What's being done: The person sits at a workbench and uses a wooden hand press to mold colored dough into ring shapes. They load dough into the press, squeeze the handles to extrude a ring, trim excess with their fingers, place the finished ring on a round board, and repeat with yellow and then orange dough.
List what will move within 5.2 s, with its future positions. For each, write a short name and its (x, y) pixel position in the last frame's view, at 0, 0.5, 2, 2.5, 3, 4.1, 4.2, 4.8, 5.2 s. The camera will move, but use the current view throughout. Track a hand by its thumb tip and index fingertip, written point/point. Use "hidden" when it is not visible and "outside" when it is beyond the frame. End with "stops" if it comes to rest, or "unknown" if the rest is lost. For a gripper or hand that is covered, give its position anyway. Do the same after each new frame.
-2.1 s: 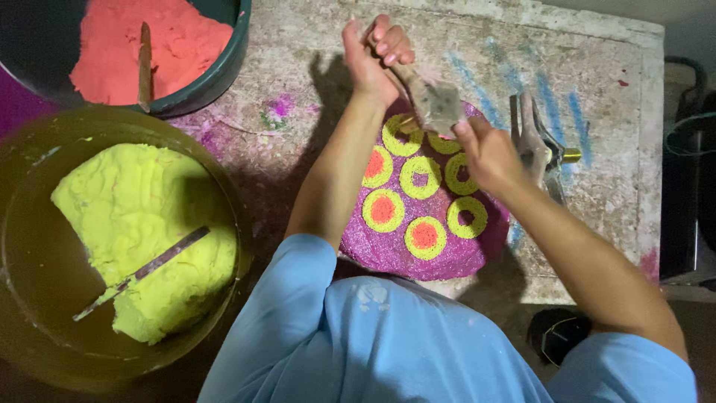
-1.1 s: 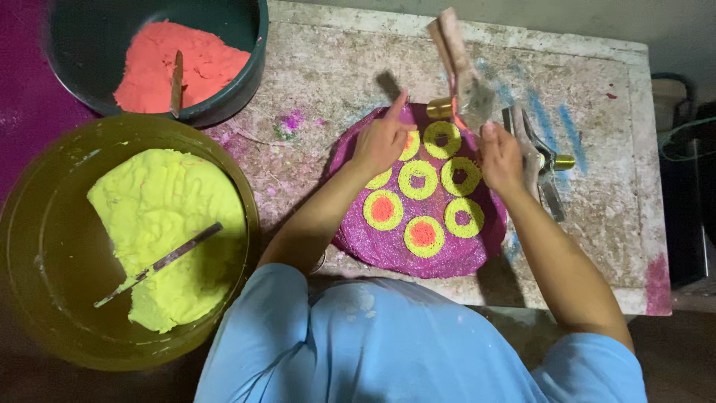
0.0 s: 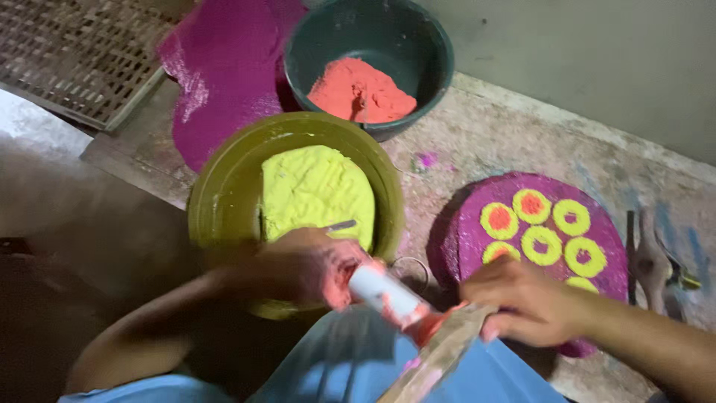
wooden hand press with orange dough: (414, 319) (313, 84) (343, 72) (358, 136) (346, 96) (387, 134) (395, 141) (372, 94) (377, 83)
flat spatula for orange dough: (360, 106) hidden (394, 90) (382, 146) (387, 146) (419, 144) (416, 145) (391, 134) (404, 118)
left hand: (351, 295)/(370, 277) (313, 118)/(320, 128) (341, 87)/(338, 63) (356, 156)/(353, 143) (367, 125)/(350, 80) (386, 160)/(387, 136) (390, 162)/(393, 127) (383, 113)/(373, 76) (381, 104)/(373, 77)
right hand: (484, 337)/(483, 321) (371, 21)/outside (425, 84)/(416, 89) (426, 158)/(410, 143) (418, 175)/(409, 154) (478, 169)/(470, 154) (461, 161)/(454, 143) (411, 158)/(408, 130) (419, 146)/(414, 127)

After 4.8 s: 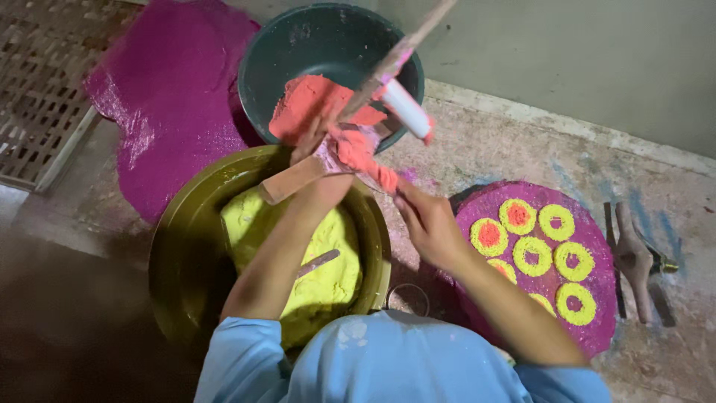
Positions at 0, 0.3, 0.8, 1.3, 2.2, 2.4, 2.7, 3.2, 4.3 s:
wooden hand press with orange dough: (349, 132) (351, 117) (329, 103) (488, 316) outside outside outside (598, 379) (576, 324)
flat spatula for orange dough: (375, 174) (385, 151) (360, 147) (338, 143) stops
round purple sheet with dough rings: (537, 266) (537, 266) (537, 266) (537, 266) (541, 276) (522, 268) (514, 272) (536, 285) (536, 285)
left hand: (362, 150)/(347, 114) (358, 138)/(346, 110) (325, 148)/(335, 140) (476, 334)/(487, 300) (491, 305)/(464, 266) (471, 323)/(445, 291) (442, 258)/(444, 242) (535, 275)/(591, 266) (514, 241)/(538, 252)
right hand: (400, 200)/(393, 171) (405, 181)/(396, 160) (402, 91)/(408, 45) (573, 372)/(591, 328) outside/(673, 376) outside/(691, 393) outside/(689, 398) outside (609, 373)/(591, 395)

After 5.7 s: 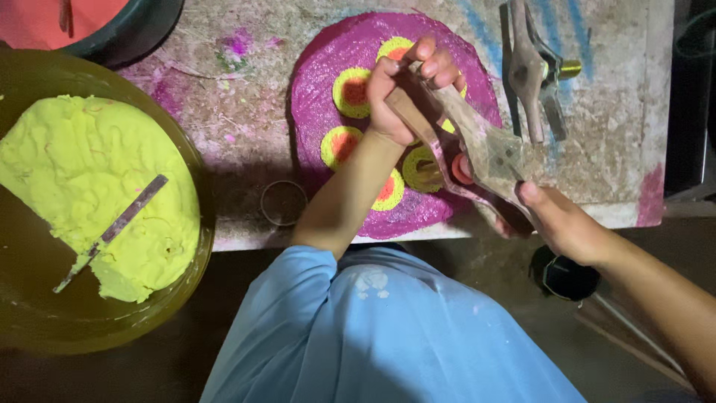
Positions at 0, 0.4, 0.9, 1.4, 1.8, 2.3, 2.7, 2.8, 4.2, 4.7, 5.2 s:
wooden hand press with orange dough: (475, 151) (467, 156) (526, 128) (512, 112) (535, 154) (563, 188) stops
round purple sheet with dough rings: (396, 123) (396, 123) (396, 123) (396, 123) (396, 123) (396, 123) (396, 123) (400, 133) (631, 5) outside (591, 10)
left hand: (395, 61)/(418, 61) (401, 63)/(418, 75) (455, 17)/(481, 24) (447, 18)/(463, 29) (399, 44)/(431, 37) (305, 157)/(294, 136) (308, 140)/(296, 129) (312, 134)/(299, 125) outside outside (293, 163)/(256, 151)
right hand: (528, 184)/(500, 215) (502, 192)/(492, 223) (576, 165)/(533, 195) (542, 142)/(533, 172) (551, 199)/(534, 185) (545, 212)/(578, 225) (505, 152)/(511, 143) (491, 139)/(496, 133) outside outside (592, 157)/(600, 126)

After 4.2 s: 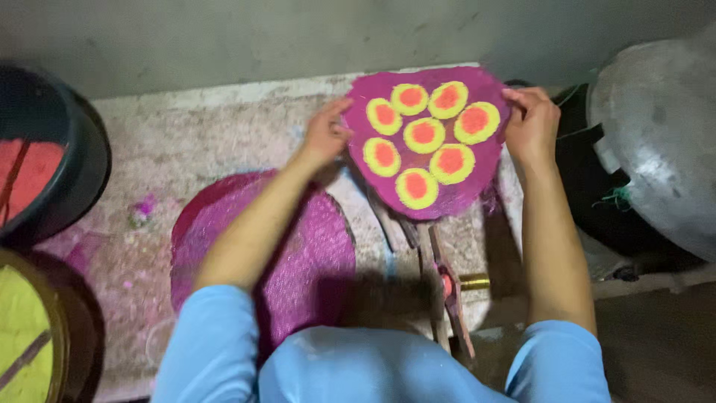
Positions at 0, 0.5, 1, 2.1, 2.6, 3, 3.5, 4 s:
wooden hand press with orange dough: (447, 289) (447, 289) (447, 289) (499, 287) (421, 274) (343, 259) (213, 290) (221, 284)
round purple sheet with dough rings: (425, 139) (436, 121) (428, 139) stops
thin white ring mold: hidden hidden hidden hidden (165, 335) (204, 303) (189, 316) (189, 316)
left hand: (345, 129)/(353, 95) (372, 120)/(377, 97) (176, 301)/(139, 295) (186, 315)/(168, 303) (155, 329)/(150, 328) (207, 285)/(197, 275) (96, 251)/(122, 258) (123, 250)/(146, 260)
right hand: (514, 106)/(502, 92) (494, 111)/(503, 92) (440, 258)/(435, 230) (469, 337)/(486, 323) (405, 338)/(398, 302) (341, 330)/(340, 319) (235, 302)/(272, 334) (221, 303)/(263, 309)

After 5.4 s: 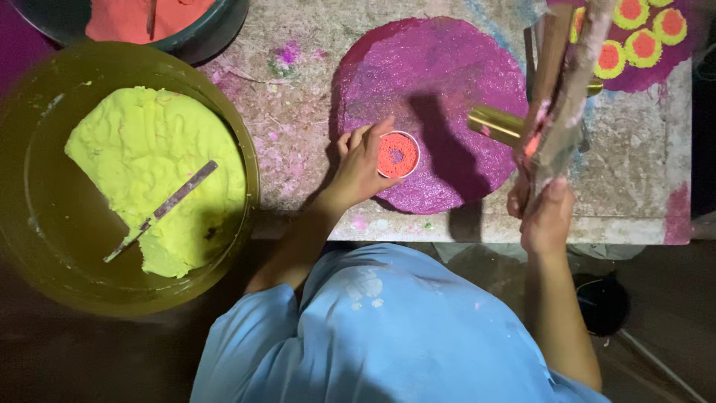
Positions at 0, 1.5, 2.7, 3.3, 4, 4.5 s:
wooden hand press with orange dough: (550, 123) (102, 256) outside outside outside (207, 100)
flat spatula for orange dough: (152, 19) (152, 19) outside outside outside (246, 120)
thin white ring mold: (396, 154) (383, 99) stops
left hand: (401, 183)/(389, 118) (113, 318)/(155, 266) outside outside (123, 16)/outside (220, 118)/(216, 109)
right hand: (568, 183)/(523, 169) (273, 281)/(285, 254) outside (106, 2)/outside outside/(218, 6) (236, 138)/(214, 107)

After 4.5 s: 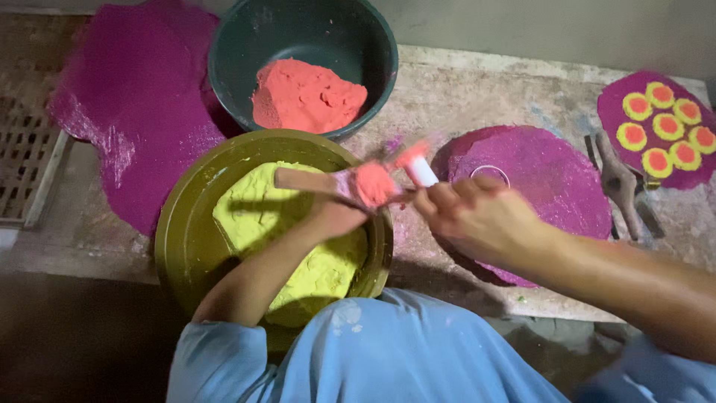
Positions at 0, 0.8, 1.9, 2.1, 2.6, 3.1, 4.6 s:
wooden hand press with orange dough: (375, 181) (376, 157) (358, 118) (316, 93) (427, 146) (486, 302) (667, 266)
flat spatula for orange dough: (401, 198) (415, 172) (387, 151) (357, 169) (322, 103) stops
thin white ring mold: (489, 180) (489, 180) (489, 180) (489, 180) (489, 180) (489, 180) (487, 239)
left hand: (384, 196)/(379, 188) (378, 182)/(369, 125) (365, 136)/(357, 96) (333, 117)/(312, 79) (392, 198)/(412, 187) (456, 302)/(473, 277) (494, 267)/(486, 209)
right hand: (446, 214)/(431, 191) (498, 188)/(462, 161) (416, 172)/(407, 146) (402, 186)/(389, 167) (501, 91)/(468, 44) (541, 345)/(560, 346) (625, 337)/(618, 293)

